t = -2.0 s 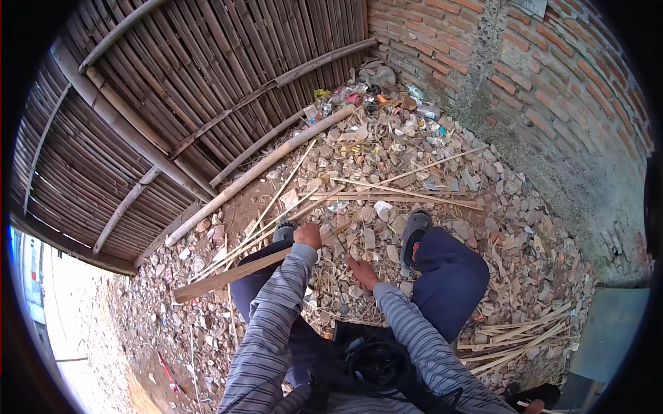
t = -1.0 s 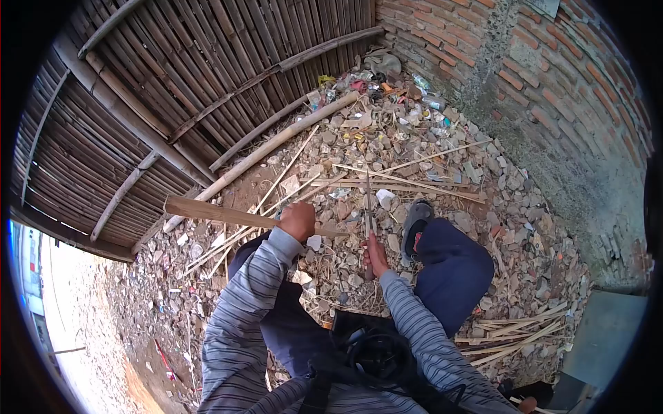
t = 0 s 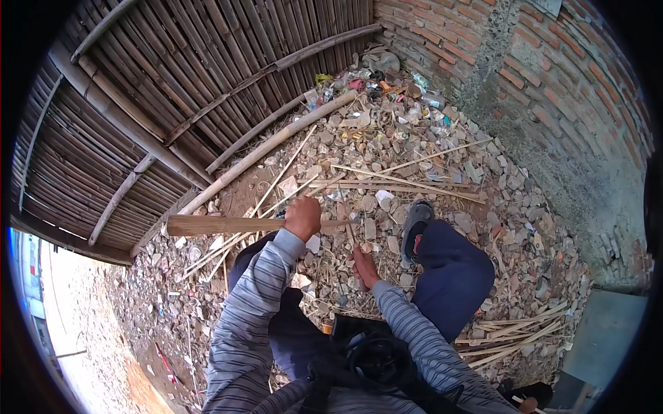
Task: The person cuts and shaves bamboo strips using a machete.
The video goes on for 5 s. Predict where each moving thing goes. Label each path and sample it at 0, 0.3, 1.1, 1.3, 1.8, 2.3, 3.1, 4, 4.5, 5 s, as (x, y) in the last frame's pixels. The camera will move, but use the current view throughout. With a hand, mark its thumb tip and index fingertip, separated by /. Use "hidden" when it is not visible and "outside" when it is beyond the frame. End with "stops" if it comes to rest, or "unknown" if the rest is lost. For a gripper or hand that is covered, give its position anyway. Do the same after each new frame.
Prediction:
flat bamboo slat: (257, 225) (257, 220) (254, 222) (255, 220) (258, 216) (257, 217) (259, 255) (252, 266) (260, 264) (260, 250)
machete: (349, 226) (350, 229) (339, 229) (341, 215) (342, 221) (351, 235) (383, 220) (376, 222) (374, 227) (347, 235)
left hand: (310, 218)/(309, 213) (310, 223)/(310, 217) (311, 224)/(311, 217) (312, 224)/(310, 215) (313, 217)/(309, 210) (317, 226)/(314, 219) (321, 255)/(319, 251) (315, 259)/(314, 256) (317, 257)/(316, 253) (315, 250)/(313, 246)
right hand: (355, 244)/(351, 261) (351, 249)/(352, 262) (339, 255)/(344, 260) (339, 255)/(344, 259) (344, 258)/(349, 264) (348, 261)/(353, 267) (368, 249)/(373, 256) (366, 253)/(370, 259) (365, 255)/(368, 259) (343, 270)/(348, 275)

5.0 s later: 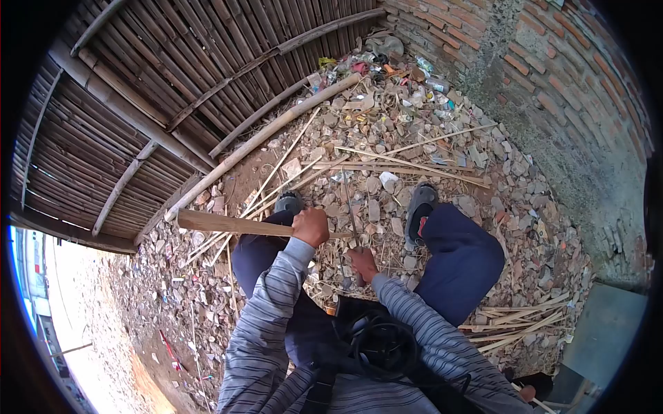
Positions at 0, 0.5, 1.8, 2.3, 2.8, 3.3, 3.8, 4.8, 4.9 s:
flat bamboo slat: (263, 229) (257, 206) (255, 205) (256, 206) (256, 208) (254, 209) (258, 212) stops
machete: (351, 215) (339, 230) (339, 232) (354, 227) (359, 233) (337, 230) (340, 239) (338, 239) (354, 242)
left hand: (318, 229)/(317, 225) (315, 221)/(314, 215) (309, 221)/(308, 216) (309, 220)/(308, 216) (308, 219)/(308, 216) (312, 217)/(311, 215) (314, 218)/(314, 216) (315, 224)/(315, 219) (317, 224)/(317, 219)
right hand: (347, 251)/(351, 256) (342, 262)/(346, 268) (341, 266)/(348, 268) (351, 262)/(354, 267) (355, 267)/(360, 272) (342, 263)/(347, 271) (344, 263)/(349, 266) (342, 258)/(347, 265) (354, 265)/(357, 273)

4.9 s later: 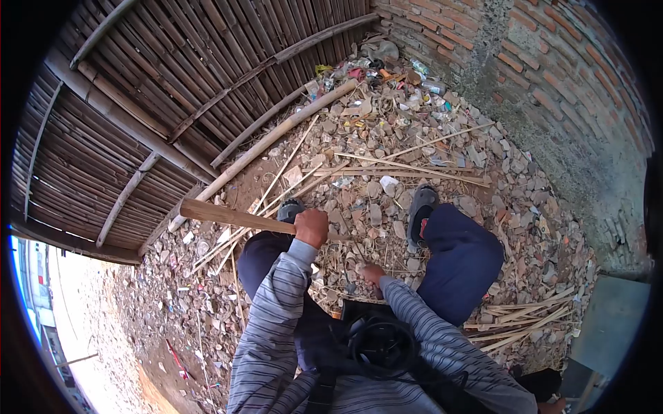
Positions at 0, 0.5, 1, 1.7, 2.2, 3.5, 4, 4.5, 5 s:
flat bamboo slat: (261, 223) (264, 219) (262, 215) (257, 211) (256, 213) (256, 215) (257, 209) (255, 210) (249, 222)
machete: (357, 246) (340, 240) (332, 234) (346, 252) (336, 237) (342, 245) (334, 236) (327, 230) (333, 222)
right hand: (358, 269)/(361, 277) (342, 267)/(346, 272) (340, 265)/(345, 268) (347, 272)/(354, 278) (343, 264)/(347, 270) (349, 268)/(356, 275) (344, 268)/(355, 271) (337, 260)/(344, 264) (348, 253)/(354, 259)

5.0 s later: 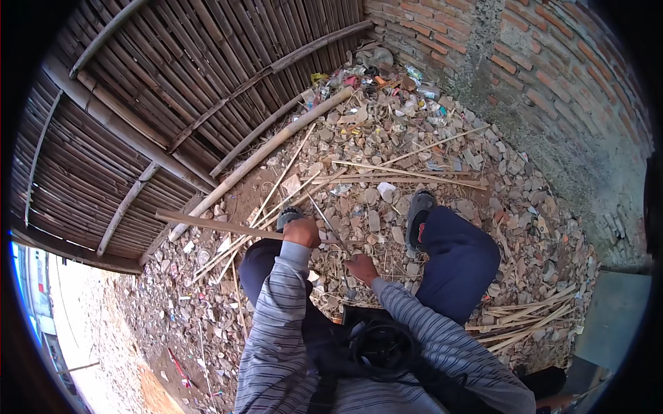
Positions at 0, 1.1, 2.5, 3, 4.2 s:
flat bamboo slat: (249, 231) (374, 133) (351, 132) (344, 133) (344, 130)
machete: (331, 229) (318, 81) (277, 176) (280, 173) (285, 166)
left hand: (314, 236)/(310, 232) (349, 185)/(354, 208) (345, 206)/(338, 198) (340, 202)/(329, 202) (353, 202)/(336, 199)
right hand: (347, 259)/(353, 265) (364, 159)/(372, 169) (335, 189)/(354, 171) (332, 188)/(357, 171) (340, 181)/(363, 167)

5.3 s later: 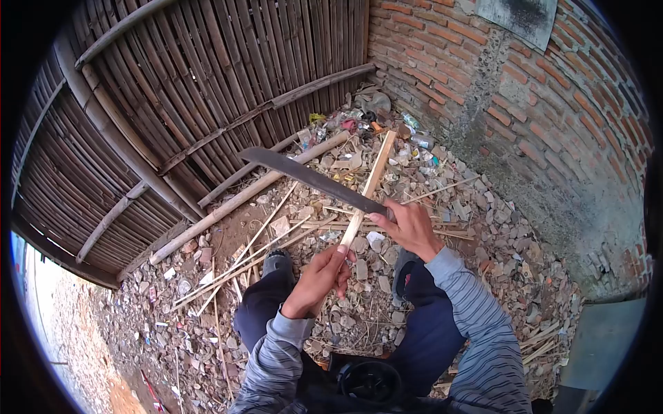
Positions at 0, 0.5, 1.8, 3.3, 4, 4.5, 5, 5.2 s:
flat bamboo slat: (368, 193) (362, 193) (370, 209) (355, 194) (357, 200) (362, 204) (353, 200) (350, 202)
machete: (318, 181) (308, 189) (306, 238) (291, 219) (332, 165) (296, 221) (306, 209) (305, 207)
left hand: (343, 247)/(354, 261) (340, 256)/(334, 261) (338, 277)/(331, 282) (343, 258)/(330, 255) (341, 257)/(328, 259) (358, 260)/(342, 260) (352, 259)/(336, 259) (349, 261)/(333, 263)
right hand: (370, 217)/(384, 210) (361, 221)/(381, 214) (370, 248)/(390, 230) (360, 240)/(365, 237) (378, 217)/(379, 213) (364, 244)/(368, 238) (373, 241)/(372, 230) (371, 237)/(370, 230)

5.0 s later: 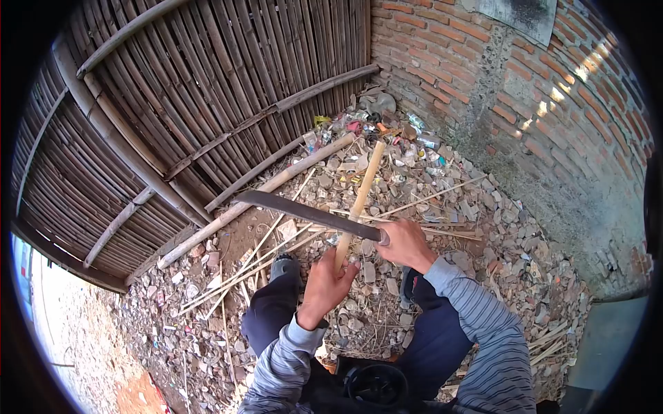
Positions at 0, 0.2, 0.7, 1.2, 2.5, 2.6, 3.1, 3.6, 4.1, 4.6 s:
flat bamboo slat: (358, 205) (355, 206) (357, 207) (370, 195) (353, 194) stops
machete: (311, 214) (310, 212) (334, 187) (315, 207) (310, 204) (302, 216) (287, 225) (319, 198) (298, 223) (297, 216)
left hand: (358, 264)/(342, 264) (355, 266)/(339, 268) (353, 259)/(345, 262) (349, 242)/(341, 267) (339, 257)/(330, 258) (340, 257)/(330, 260) (337, 257)/(329, 257) (348, 260)/(331, 265) (352, 267)/(333, 271) (344, 261)/(333, 266)
right hand: (379, 245)/(378, 234) (377, 242)/(376, 234) (378, 229)/(391, 216) (369, 242)/(380, 229) (367, 236)/(377, 227) (362, 243)/(372, 232) (354, 248)/(368, 236) (366, 241)/(379, 229) (366, 246)/(371, 231) (365, 242)/(368, 236)

